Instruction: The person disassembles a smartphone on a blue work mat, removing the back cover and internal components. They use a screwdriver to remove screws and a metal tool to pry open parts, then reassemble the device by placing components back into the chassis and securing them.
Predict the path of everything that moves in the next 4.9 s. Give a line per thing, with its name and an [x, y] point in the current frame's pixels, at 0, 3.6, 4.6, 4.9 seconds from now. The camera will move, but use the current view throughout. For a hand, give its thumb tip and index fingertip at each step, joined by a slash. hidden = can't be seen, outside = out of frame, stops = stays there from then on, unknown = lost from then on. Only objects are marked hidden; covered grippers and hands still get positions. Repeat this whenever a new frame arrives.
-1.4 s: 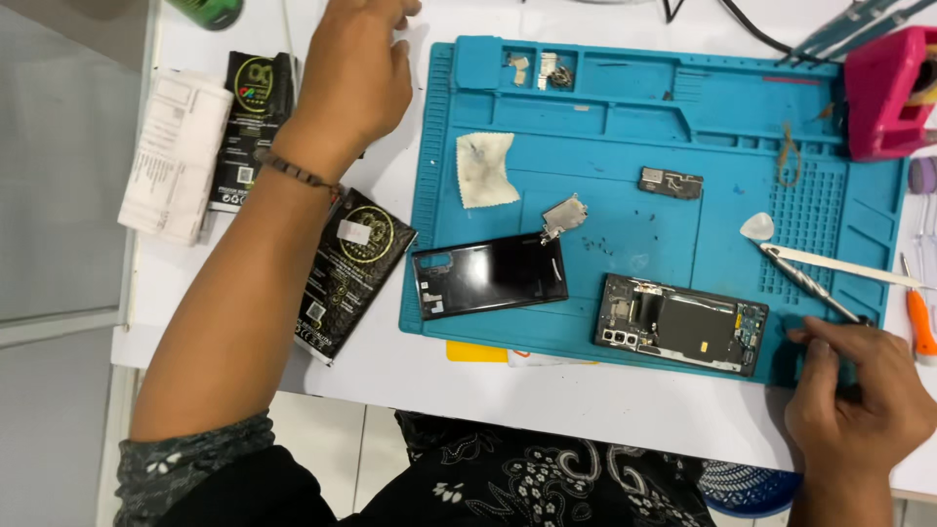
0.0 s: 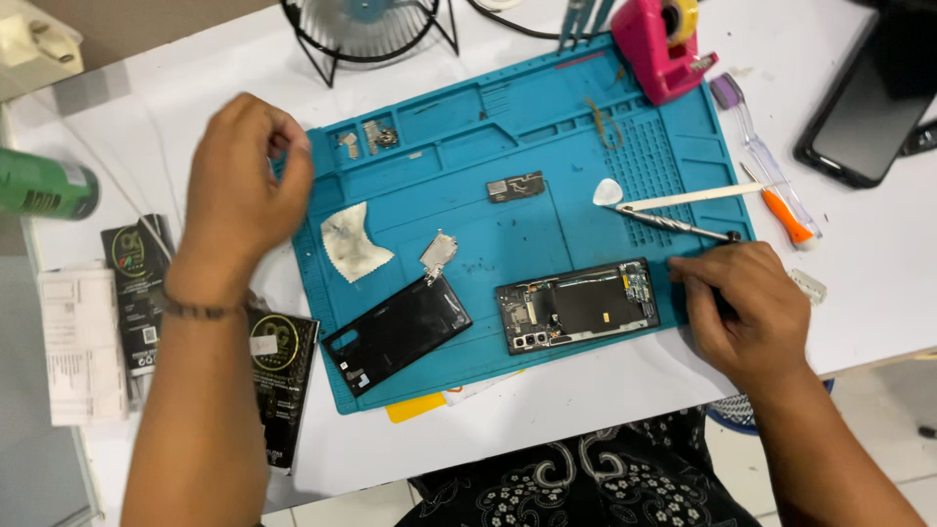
silver precision screwdriver: [674, 224] [674, 224] [660, 222] [654, 219]
right hand: [692, 267]/[674, 265] [649, 403]/[605, 387] [687, 235]/[687, 219] [668, 227]/[672, 210]

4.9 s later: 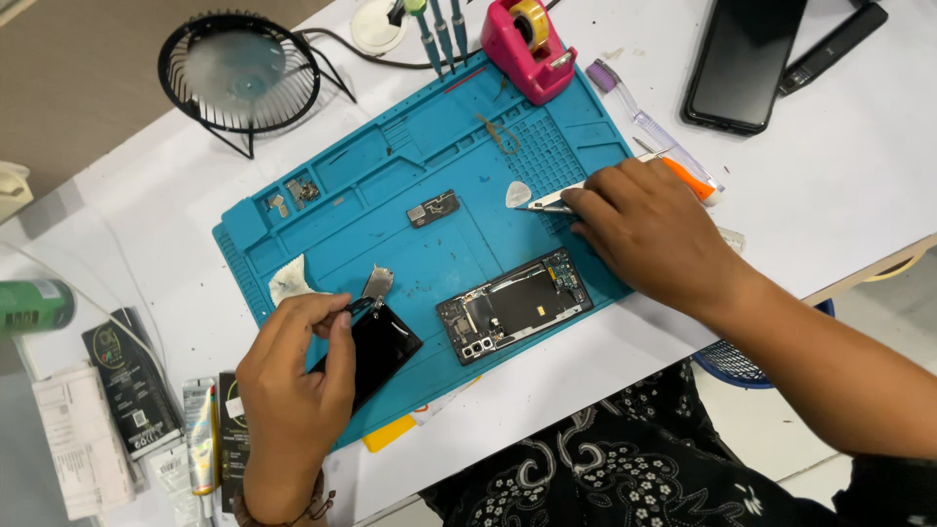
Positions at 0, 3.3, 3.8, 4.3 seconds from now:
silver precision screwdriver: [571, 211] hidden hidden [520, 284]
black camera lens cover: [359, 306] [362, 236] stops
metal tweezers: [589, 184] [572, 125] stops
right hand: [575, 217]/[575, 201] [491, 298]/[475, 282] [494, 298]/[464, 284] [492, 305]/[470, 270]

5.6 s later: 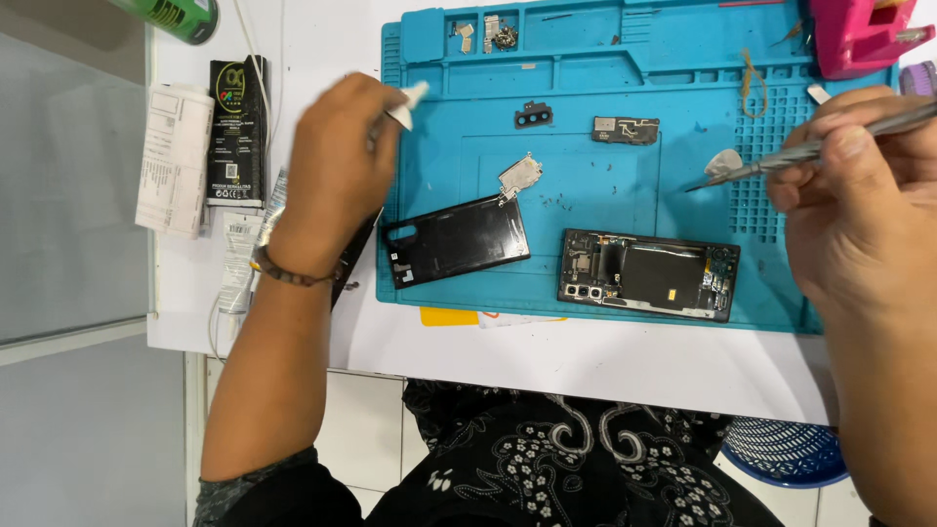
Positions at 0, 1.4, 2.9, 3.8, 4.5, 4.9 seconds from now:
silver precision screwdriver: [813, 149] [828, 158] [865, 147] [785, 164] [739, 160] [721, 156]
white cleaning cloth: [408, 102] [303, 108] stops
black speaker module: [625, 130] [625, 130] [625, 130] [625, 130] [633, 136] [663, 196]
silver metal shield plate: [518, 176] [518, 176] [524, 182] [443, 151] [457, 174] [457, 174]
left hand: [381, 118]/[402, 101] [490, 144]/[486, 154] [522, 186]/[534, 177] [441, 155]/[442, 147] [606, 139]/[595, 124] [632, 189]/[643, 184]
right hand: [834, 133]/[827, 129] [839, 142]/[825, 143] [926, 112]/[864, 130] [742, 165]/[735, 178] [736, 162]/[732, 142] [715, 166]/[735, 141]

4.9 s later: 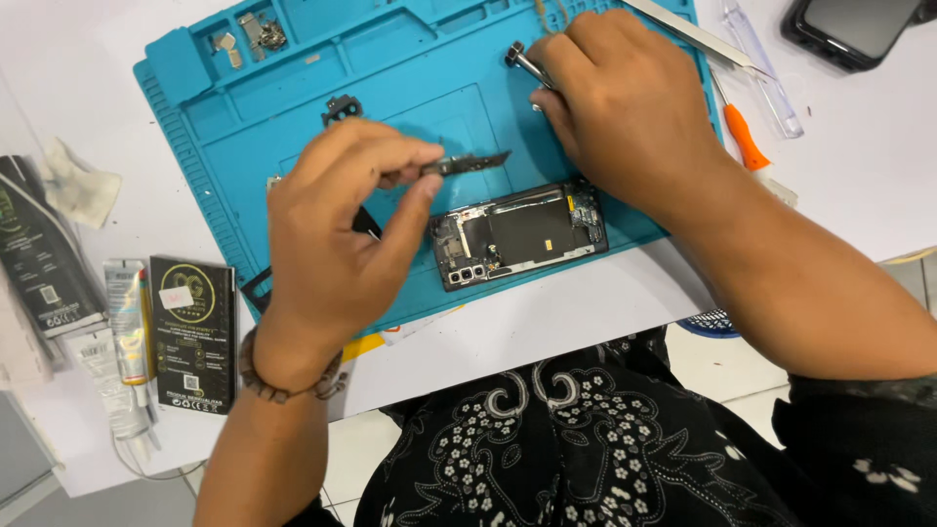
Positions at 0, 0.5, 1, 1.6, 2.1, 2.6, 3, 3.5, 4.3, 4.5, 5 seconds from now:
silver precision screwdriver: [545, 79] [581, 81] stops
black speaker module: [466, 164] [669, 182] [671, 220] [599, 204] [585, 216] [582, 217] [584, 217] [585, 216] [591, 218] [593, 219] [599, 215]
left hand: [432, 167]/[441, 157] [579, 241]/[580, 210] [550, 238]/[569, 242] [553, 241]/[563, 240] [552, 238]/[562, 241] [549, 238]/[560, 240] [548, 236]/[561, 240] [548, 236]/[564, 235] [562, 244]/[574, 228] stops
right hand: [544, 92]/[548, 60] [680, 183]/[662, 173] [698, 211]/[693, 199] [616, 192]/[593, 172] [590, 205]/[578, 175] [587, 204]/[562, 178] [586, 203]/[574, 176] [587, 198]/[576, 174] [594, 205]/[580, 181] [591, 204]/[585, 183] [586, 210]/[593, 178]

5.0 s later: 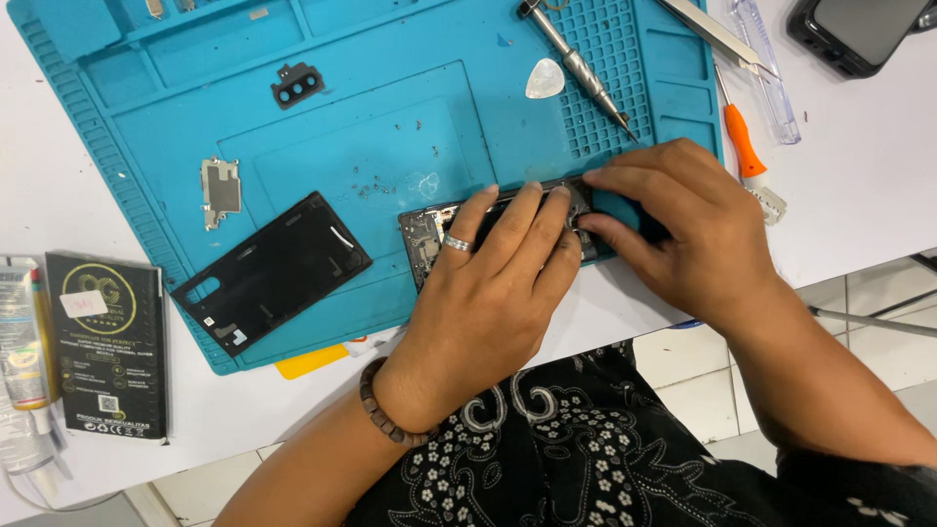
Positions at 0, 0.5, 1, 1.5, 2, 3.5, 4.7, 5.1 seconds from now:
opened smartphone chassis: [505, 233] [505, 233] [505, 233] [505, 233] [505, 233] [526, 268] [560, 214] [543, 221]
black speaker module: [590, 220] [588, 220] [582, 210] [582, 210] [582, 210] hidden [621, 190] [622, 203]
left hand: [563, 256]/[573, 235] [555, 256]/[576, 223] [578, 269]/[588, 212] [575, 255]/[586, 214] [585, 223]/[589, 213] [538, 281]/[536, 255] [591, 265]/[611, 166] [570, 252]/[605, 193]
right hand: [581, 216]/[590, 181] [579, 215]/[586, 183] [673, 153]/[663, 139] [612, 243]/[605, 228] [623, 252]/[600, 231] [564, 267]/[565, 262] [646, 233]/[635, 200] [608, 110]/[618, 61]

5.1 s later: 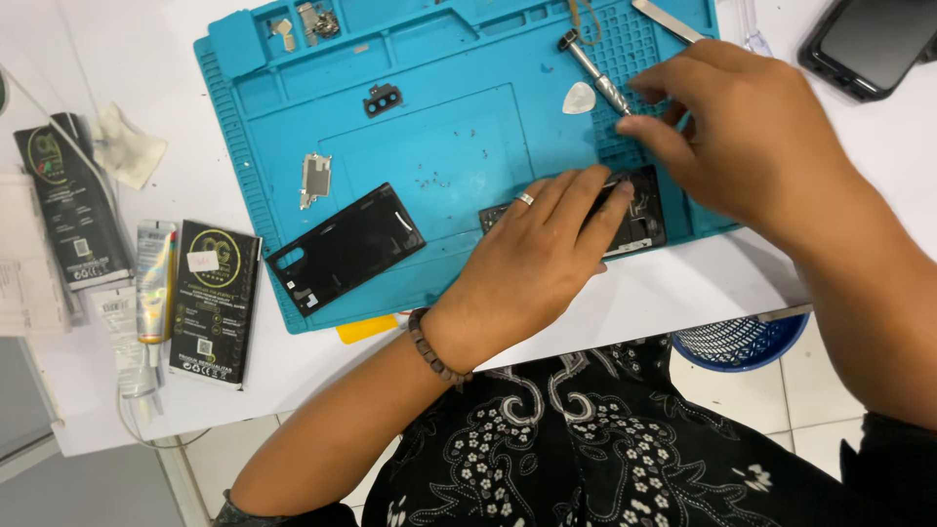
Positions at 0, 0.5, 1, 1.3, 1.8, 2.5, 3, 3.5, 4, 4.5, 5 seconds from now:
silver precision screwdriver: [606, 88] [698, 77] [779, 142] [768, 143] [654, 171] [633, 175] [627, 164] [622, 162] [645, 172] [646, 175] [619, 196]
left hand: [595, 244]/[624, 189] [573, 244]/[578, 169] [494, 158]/[488, 156] [593, 246]/[570, 189] [605, 270]/[579, 184] [605, 273]/[571, 192] stops
right hand: [632, 128]/[642, 89] [691, 90]/[704, 55] [758, 137]/[817, 98] [747, 150]/[831, 56] [644, 212]/[660, 184] [642, 223]/[642, 178] [647, 205]/[649, 184] [662, 209]/[659, 201] [639, 217]/[644, 178] [638, 220]/[642, 175] [649, 202]/[630, 190]

